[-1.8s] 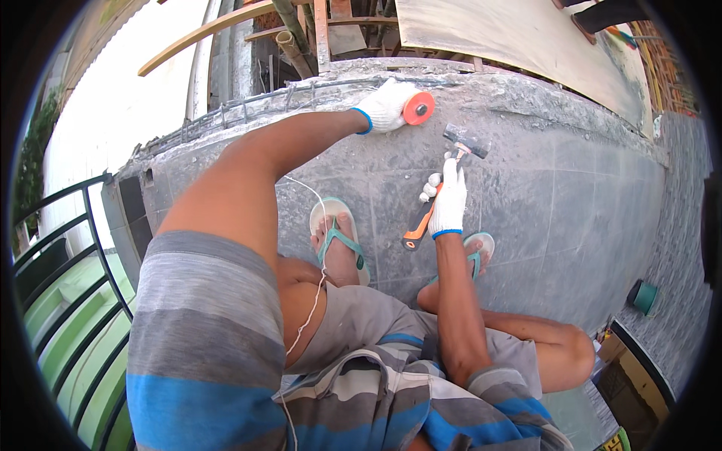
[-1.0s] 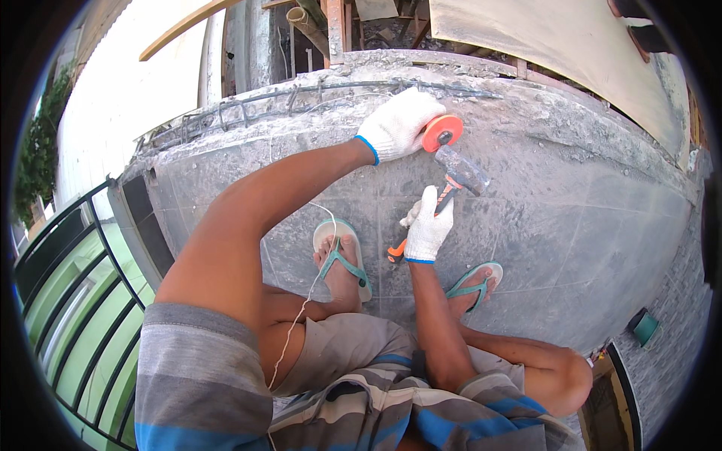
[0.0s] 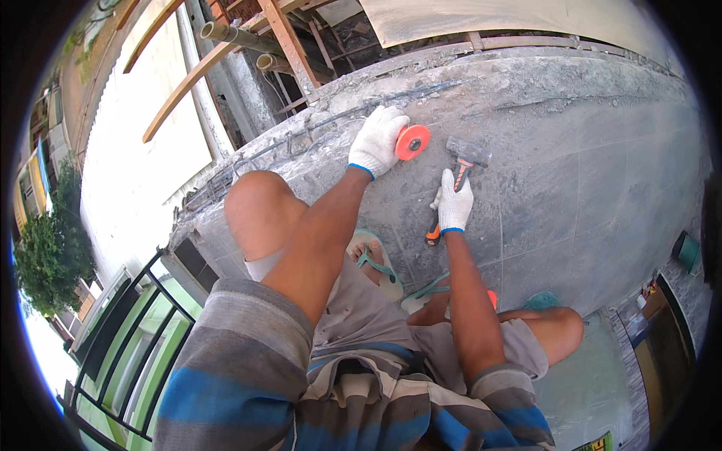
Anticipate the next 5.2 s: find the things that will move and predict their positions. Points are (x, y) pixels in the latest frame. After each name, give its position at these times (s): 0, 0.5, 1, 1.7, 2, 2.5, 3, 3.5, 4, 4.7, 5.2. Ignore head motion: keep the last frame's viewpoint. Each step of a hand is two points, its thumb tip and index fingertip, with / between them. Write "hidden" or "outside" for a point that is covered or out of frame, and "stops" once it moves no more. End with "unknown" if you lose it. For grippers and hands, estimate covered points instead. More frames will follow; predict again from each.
small sledgehammer with orange and black handle: (458, 183) (461, 180) (461, 179) (482, 190) (541, 238) (570, 212) (453, 180) (469, 183) (641, 251) (650, 258) (465, 180)
chisel with orange grip and round hand guard: (404, 141) (404, 136) (408, 136) (402, 127) (403, 126) stops
left hand: (405, 140)/(408, 124) (405, 140)/(406, 117) (406, 135)/(408, 116) (404, 130)/(405, 114) (405, 128)/(406, 110) (403, 125)/(403, 114) (400, 121)/(399, 109) stops
right hand: (447, 170)/(446, 180) (449, 170)/(449, 177) (447, 170)/(449, 173) (471, 182)/(476, 172) (509, 205)/(525, 196) (545, 199)/(562, 180) (437, 173)/(442, 171) (459, 173)/(469, 167) (638, 234)/(651, 223) (642, 237)/(660, 226) (447, 180)/(460, 173)

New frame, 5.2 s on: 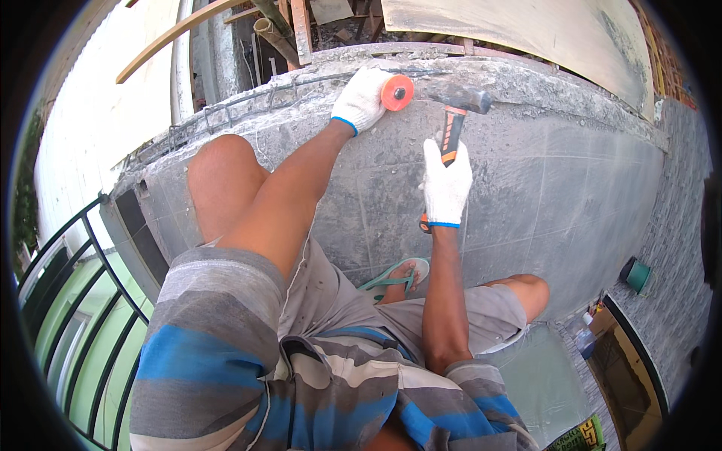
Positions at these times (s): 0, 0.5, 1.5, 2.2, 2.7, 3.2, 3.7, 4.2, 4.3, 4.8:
small sledgehammer with orange and black handle: (449, 149) (459, 147) (452, 158) (433, 140) (418, 132) (445, 122) (481, 125) (491, 149) (530, 154) (422, 117)
right hand: (433, 144)/(444, 144) (443, 140)/(460, 136) (436, 154)/(442, 151) (419, 143)/(427, 138) (424, 134)/(434, 134) (427, 128)/(440, 116) (443, 115)/(455, 101) (475, 140)/(476, 138) (511, 135)/(514, 130) (433, 129)/(433, 113)

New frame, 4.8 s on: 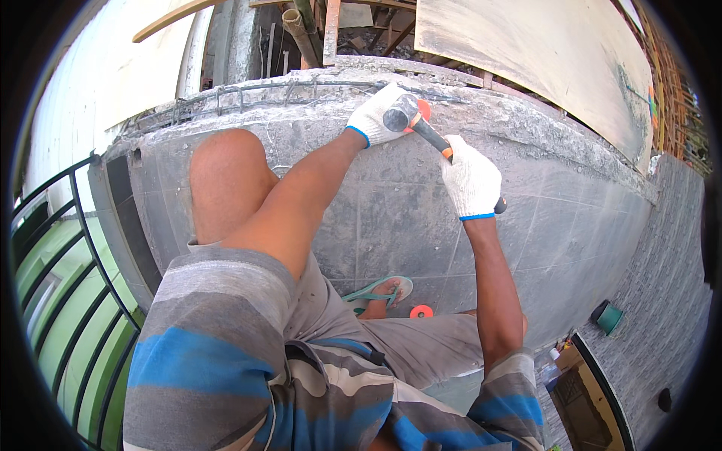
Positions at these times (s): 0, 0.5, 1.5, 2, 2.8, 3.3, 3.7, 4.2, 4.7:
small sledgehammer with orange and black handle: (438, 142) (477, 146) (449, 186) (444, 186) (446, 186) (448, 186) (448, 187) (442, 191) (433, 169)
chisel with orange grip and round hand guard: (411, 114) (407, 116) (404, 112) (399, 105) (353, 47) (389, 85) (395, 95) (399, 98) (401, 114)
left hand: (417, 123)/(419, 104) (416, 119)/(419, 104) (411, 117)/(413, 103) (402, 110)/(407, 96) (373, 45)/(366, 41) (392, 99)/(396, 89) (398, 107)/(402, 87) (398, 106)/(400, 84) (408, 123)/(418, 106)
right hand: (446, 155)/(449, 140) (477, 161)/(486, 150) (435, 181)/(438, 194) (431, 177)/(431, 190) (433, 176)/(432, 186) (435, 177)/(433, 188) (436, 176)/(435, 187) (429, 183)/(429, 189) (410, 164)/(418, 164)

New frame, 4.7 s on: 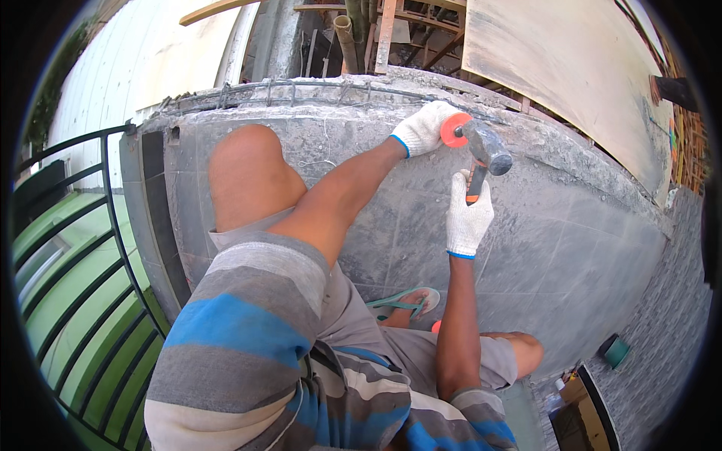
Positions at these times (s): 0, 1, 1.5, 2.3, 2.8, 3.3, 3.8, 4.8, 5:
small sledgehammer with orange and black handle: (476, 183) (484, 197) (485, 203) (466, 182) (468, 197) (445, 209) (441, 208) (466, 212) (466, 212)
chisel with orange grip and round hand guard: (448, 129) (450, 125) (448, 127) (446, 126) (445, 128) (451, 149) (373, 26) (267, 15) (269, 14)
left hand: (453, 138)/(465, 122) (452, 131)/(460, 118) (450, 131)/(457, 123) (451, 130)/(458, 122) (448, 128)/(453, 120) (452, 153)/(461, 144) (384, 30)/(376, 15) outside outside
right hand: (456, 175)/(463, 177) (462, 179)/(456, 195) (469, 178)/(459, 194) (452, 172)/(446, 187) (453, 185)/(446, 202) (435, 207)/(438, 216) (434, 202)/(438, 209) (390, 102)/(410, 103) (386, 97)/(404, 101)

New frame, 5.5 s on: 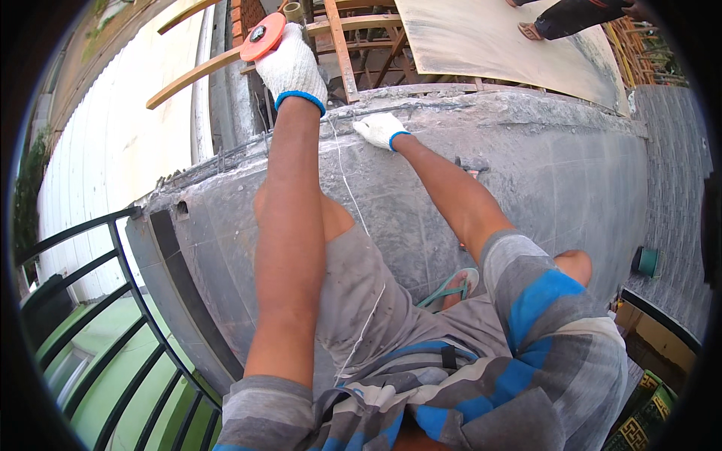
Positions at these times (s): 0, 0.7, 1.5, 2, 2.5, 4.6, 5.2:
chisel with orange grip and round hand guard: (280, 50) (283, 70) (320, 56) (353, 46) (438, 65) hidden outside
left hand: (293, 26)/(286, 33) (294, 40)/(279, 46) (303, 22)/(305, 31) (329, 13)/(345, 20) (430, 43)/(420, 52) unknown
right hand: (358, 123)/(363, 125) (371, 94)/(381, 86) (353, 106)/(346, 100) (418, 84)/(432, 66) (447, 78)/(447, 70) (437, 150)/(435, 150) (446, 153)/(444, 148)

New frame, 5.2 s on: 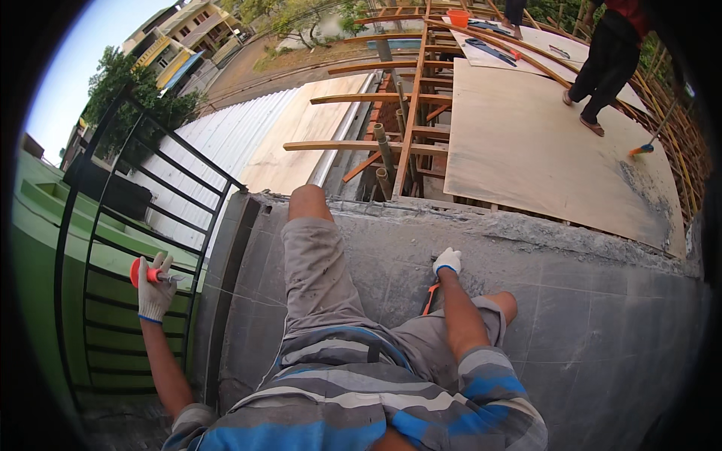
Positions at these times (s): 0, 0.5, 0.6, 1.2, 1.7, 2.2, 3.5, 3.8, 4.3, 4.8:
small sledgehammer with orange and black handle: (433, 291) (433, 291) (433, 291) (433, 291) (433, 291) (433, 291) (440, 288) (441, 289) (436, 285) (425, 254)
chisel with orange grip and round hand guard: (151, 275) (202, 135) (230, 131) (231, 116) (254, 157) (179, 165) (398, 196) (408, 200) (410, 205) (430, 215)
left hand: (141, 260)/(161, 253) (189, 121)/(209, 124) (216, 112)/(240, 115) (214, 103)/(220, 91) (257, 137)/(262, 141) (187, 164)/(176, 161) (409, 189)/(407, 196) (418, 204)/(415, 202) (418, 210)/(416, 204) (428, 216)/(428, 210)
right hand: (445, 256)/(447, 254) (443, 260)/(452, 252) (443, 259)/(452, 253) (445, 261)/(452, 256) (446, 261)/(452, 257) (441, 264)/(454, 254) (435, 290)/(446, 296) (435, 290)/(449, 295) (432, 284)/(438, 292) (430, 250)/(436, 251)

